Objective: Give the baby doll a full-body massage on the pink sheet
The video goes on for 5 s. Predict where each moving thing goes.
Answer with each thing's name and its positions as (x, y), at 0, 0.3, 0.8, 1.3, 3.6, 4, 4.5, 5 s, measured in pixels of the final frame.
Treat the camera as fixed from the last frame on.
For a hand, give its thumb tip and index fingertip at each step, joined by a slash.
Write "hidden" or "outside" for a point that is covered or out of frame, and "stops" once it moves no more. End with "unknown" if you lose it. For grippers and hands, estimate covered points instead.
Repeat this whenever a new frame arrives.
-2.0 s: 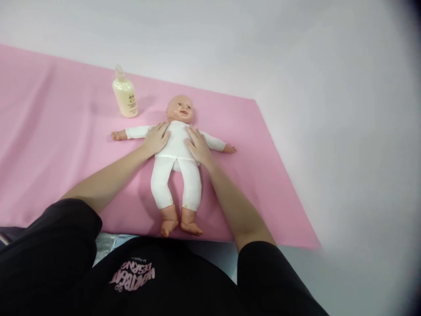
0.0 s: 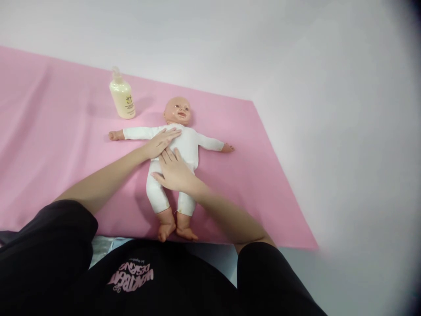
left hand: (172, 137)/(182, 133) (174, 139)/(179, 129) (171, 137)/(178, 130) (166, 132)/(168, 125) unknown
right hand: (151, 173)/(156, 153) (140, 209)/(139, 188) (162, 161)/(155, 157) (188, 139)/(186, 130) (220, 135)/(240, 127) (198, 143)/(192, 130) (220, 132)/(237, 125) (205, 136)/(215, 120)

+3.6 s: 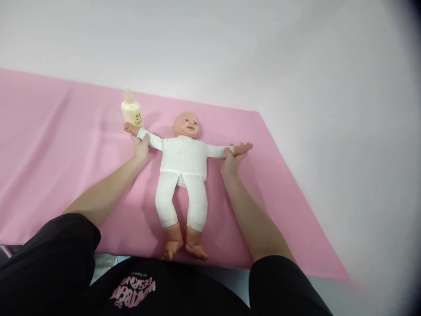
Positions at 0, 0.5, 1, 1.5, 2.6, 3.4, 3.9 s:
right hand: (227, 147)/(248, 139) (205, 156)/(199, 142) (227, 144)/(245, 137) (213, 149)/(222, 133) (217, 147)/(227, 131) (224, 146)/(238, 132) (222, 146)/(233, 130)

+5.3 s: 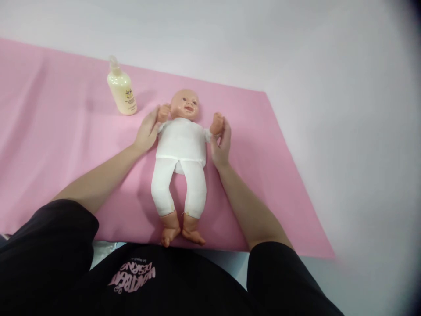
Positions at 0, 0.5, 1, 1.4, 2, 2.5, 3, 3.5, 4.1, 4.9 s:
left hand: (163, 119)/(164, 106) (154, 121)/(147, 98) unknown
right hand: (212, 135)/(221, 117) (216, 132)/(234, 114) (230, 133)/(248, 121) (206, 137)/(206, 121) (221, 130)/(238, 113) (225, 131)/(239, 113) (204, 140)/(196, 126) (232, 131)/(249, 116) (205, 140)/(196, 126) (230, 130)/(244, 117)

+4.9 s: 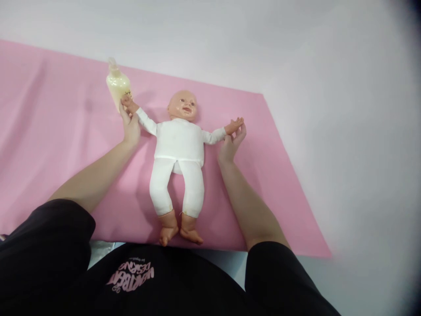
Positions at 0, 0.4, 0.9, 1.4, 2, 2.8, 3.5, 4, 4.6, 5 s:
left hand: (137, 110)/(122, 96) (165, 132)/(171, 117) (156, 123)/(155, 102) (137, 112)/(129, 95) (166, 132)/(175, 122) (139, 110)/(127, 97) (167, 132)/(172, 120) (133, 115)/(119, 104) (167, 134)/(175, 125) (153, 120)/(146, 100)
right hand: (227, 131)/(241, 118) (206, 138)/(202, 124) (211, 136)/(212, 121) (226, 134)/(241, 120) (202, 140)/(194, 129) (228, 134)/(239, 121) (204, 139)/(197, 128) (227, 134)/(240, 123) (202, 139)/(192, 130) (216, 133)/(218, 117)

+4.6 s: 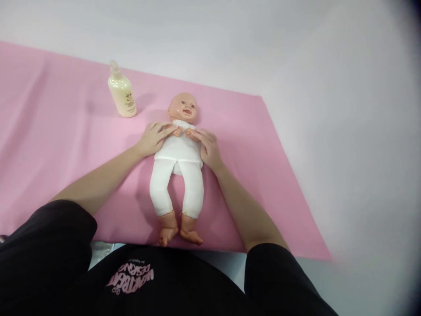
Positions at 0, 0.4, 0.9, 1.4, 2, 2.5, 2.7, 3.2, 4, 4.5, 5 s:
left hand: (167, 135)/(175, 126) (153, 122)/(147, 102) (129, 114)/(121, 105) (167, 133)/(173, 122) (144, 113)/(138, 102) (155, 124)/(154, 107) (164, 130)/(168, 118) (153, 119)/(150, 104) (167, 133)/(170, 122) (158, 125)/(157, 108) (141, 114)/(144, 101)
right hand: (202, 140)/(192, 132) (215, 134)/(217, 119) (224, 138)/(240, 126) (203, 140)/(196, 129) (225, 131)/(234, 119) (211, 137)/(215, 123) (204, 140)/(199, 129) (215, 135)/(220, 121) (205, 140)/(201, 129) (215, 134)/(222, 121) (226, 133)/(236, 121)

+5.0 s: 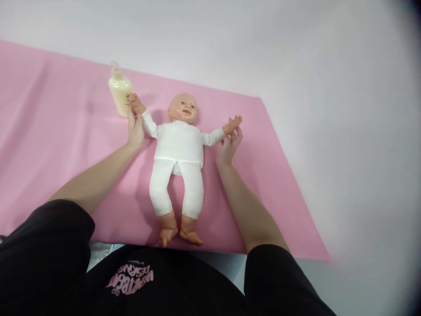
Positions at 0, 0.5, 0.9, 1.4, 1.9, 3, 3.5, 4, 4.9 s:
left hand: (141, 114)/(145, 101) (168, 137)/(173, 125) (148, 117)/(144, 104) (153, 121)/(150, 106) (167, 132)/(168, 119) (170, 136)/(172, 123) (140, 115)/(135, 102) (143, 116)/(139, 102) (142, 112)/(141, 109)
right hand: (226, 134)/(236, 122) (202, 142)/(194, 133) (219, 134)/(224, 121) (221, 133)/(226, 122) (206, 138)/(206, 126) (201, 142)/(197, 130) (223, 134)/(231, 122) unknown

